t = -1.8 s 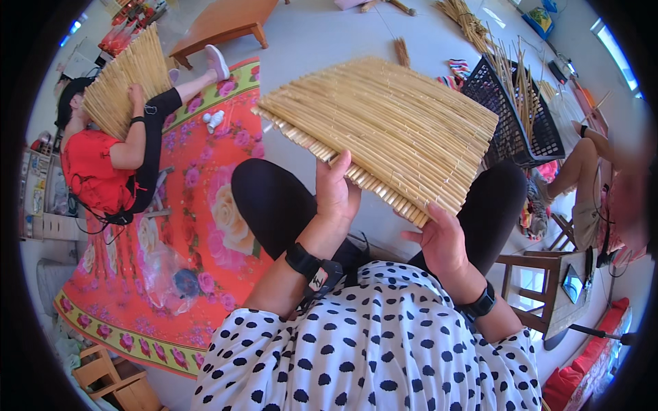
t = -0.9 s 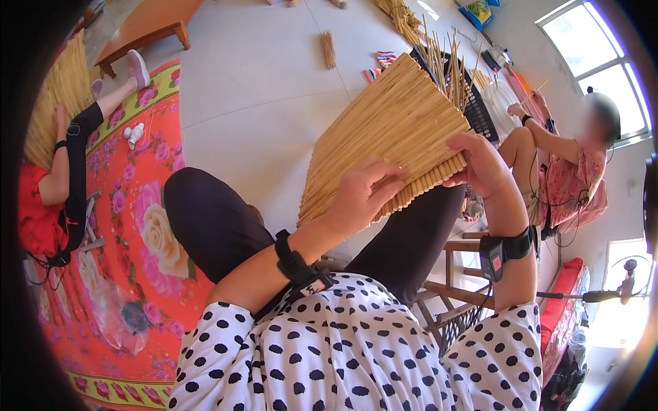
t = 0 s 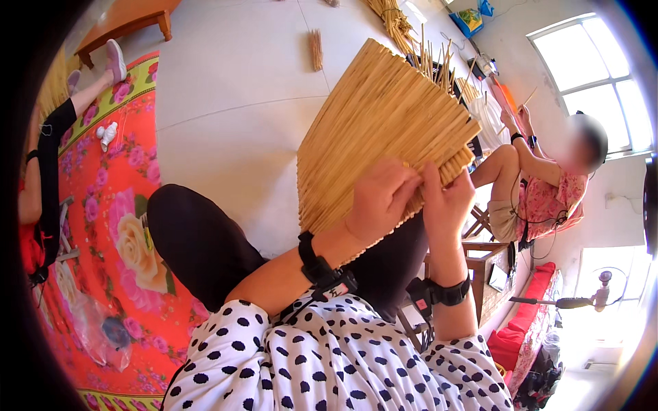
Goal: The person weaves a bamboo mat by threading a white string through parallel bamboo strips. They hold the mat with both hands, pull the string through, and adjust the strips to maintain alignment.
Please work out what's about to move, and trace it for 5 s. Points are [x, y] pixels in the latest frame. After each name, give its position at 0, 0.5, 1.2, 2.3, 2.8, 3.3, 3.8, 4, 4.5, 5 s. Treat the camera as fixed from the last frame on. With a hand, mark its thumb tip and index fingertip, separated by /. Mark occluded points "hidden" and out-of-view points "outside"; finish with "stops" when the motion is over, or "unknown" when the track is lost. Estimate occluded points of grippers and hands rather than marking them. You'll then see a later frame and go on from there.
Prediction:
bamboo strip mat: [378, 134] [375, 139] [323, 119] [351, 106] [353, 108] [358, 99] [347, 107] [291, 90] [253, 127] [370, 127]
white string with needle: hidden [395, 141] hidden [377, 153] [380, 146] [391, 128] [354, 141] [357, 144] [365, 151] [373, 158]
left hand: [414, 179]/[412, 177] [374, 103]/[362, 117] [334, 192]/[319, 198] [365, 137]/[362, 150] [379, 152]/[367, 142] [376, 119]/[390, 140] [305, 92]/[306, 128] [213, 93]/[212, 129] [158, 162]/[195, 130] [352, 126]/[341, 161]
right hand: [428, 161]/[436, 157] [414, 127]/[420, 133] [340, 144]/[352, 136] [400, 115]/[409, 121] [401, 103]/[410, 116] [409, 102]/[411, 112] [359, 128]/[372, 112] [294, 200]/[308, 139] [252, 245]/[241, 200] [379, 181]/[390, 166]

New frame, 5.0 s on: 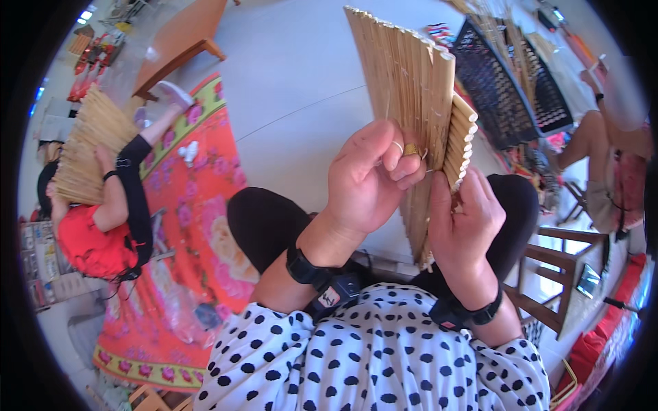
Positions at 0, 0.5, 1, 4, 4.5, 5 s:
bamboo strip mat: [413, 113] [430, 109] [436, 107] [298, 115] [278, 127] [288, 74]
white string with needle: [411, 154] [454, 144] hidden hidden hidden [233, 292]
left hand: [377, 121]/[375, 163] [440, 120]/[432, 163] [471, 131]/[454, 174] unknown
right hand: [434, 176]/[445, 156] [469, 170]/[478, 161] [474, 167]/[484, 153] [313, 199]/[341, 195] [299, 220]/[313, 214] [317, 158]/[361, 164]

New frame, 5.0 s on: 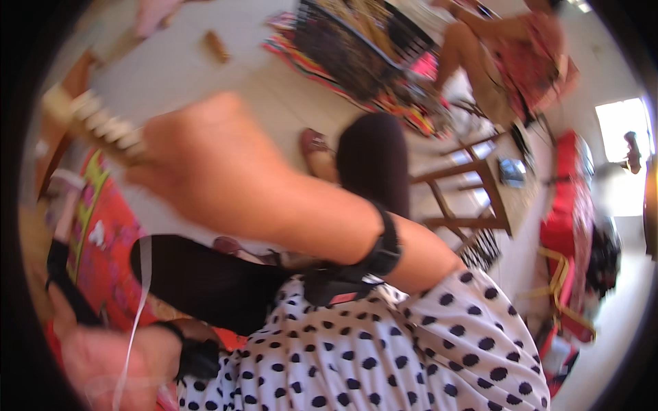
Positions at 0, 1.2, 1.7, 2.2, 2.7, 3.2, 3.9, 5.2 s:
bamboo strip mat: [98, 123] [209, 130] [205, 130] [200, 131] [198, 135] [131, 211] [126, 265] [141, 182]
white string with needle: [134, 329] [256, 154] [258, 158] [253, 163] [246, 172] [182, 284] hidden [152, 227]
right hand: [140, 180]/[176, 168] [281, 111]/[279, 100] [273, 116]/[273, 105] [264, 120]/[265, 109] [256, 124]/[257, 116] [187, 257]/[152, 210] [205, 321]/[152, 275] [177, 197]/[174, 177]

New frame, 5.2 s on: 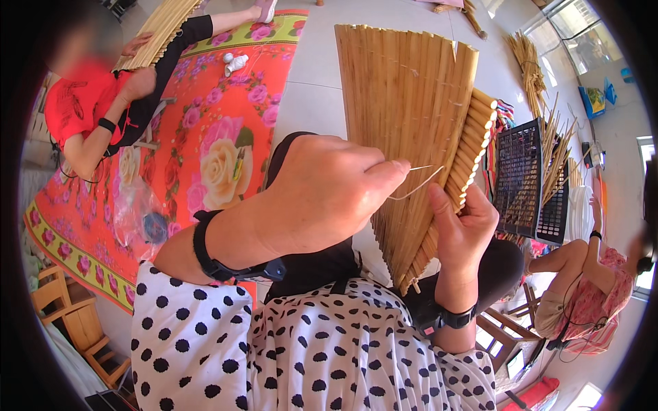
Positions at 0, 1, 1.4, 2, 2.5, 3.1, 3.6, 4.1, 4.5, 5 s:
bamboo strip mat: [411, 134] [414, 140] [412, 139] [407, 138] [340, 131] [342, 133] [342, 132] [343, 134] [352, 124] [365, 110]
white string with needle: [415, 188] [420, 186] [420, 188] [408, 189] [310, 218] hidden hidden hidden hidden [364, 198]
left hand: [379, 184]/[396, 166] [376, 185]/[399, 167] [378, 180]/[404, 167] [364, 187]/[386, 173] [283, 204]/[300, 195] [274, 211]/[275, 207] [285, 213]/[287, 191] [296, 205]/[296, 188] [309, 194]/[318, 178] [359, 185]/[352, 182]
right hand: [429, 185]/[437, 169] [428, 190]/[437, 170] [427, 190]/[438, 167] [409, 196]/[425, 166] [348, 242]/[363, 177] [335, 246]/[350, 170] [333, 243]/[349, 170] [330, 245]/[346, 172] [353, 224]/[375, 176] [381, 193]/[403, 184]

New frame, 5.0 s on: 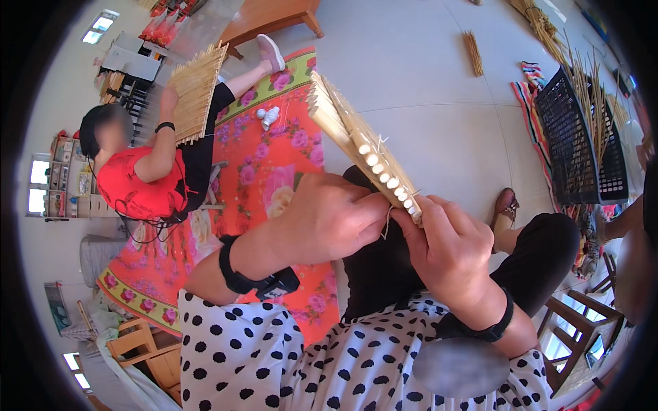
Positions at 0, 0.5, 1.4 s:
bamboo strip mat: [362, 144] [420, 144] [425, 145]
white string with needle: [387, 224] [394, 194] [431, 194]
left hand: [381, 213]/[371, 213] [347, 230]/[332, 235] [401, 215]/[407, 193]
right hand: [402, 215]/[418, 202] [447, 176]/[467, 177] [457, 186]/[475, 182]

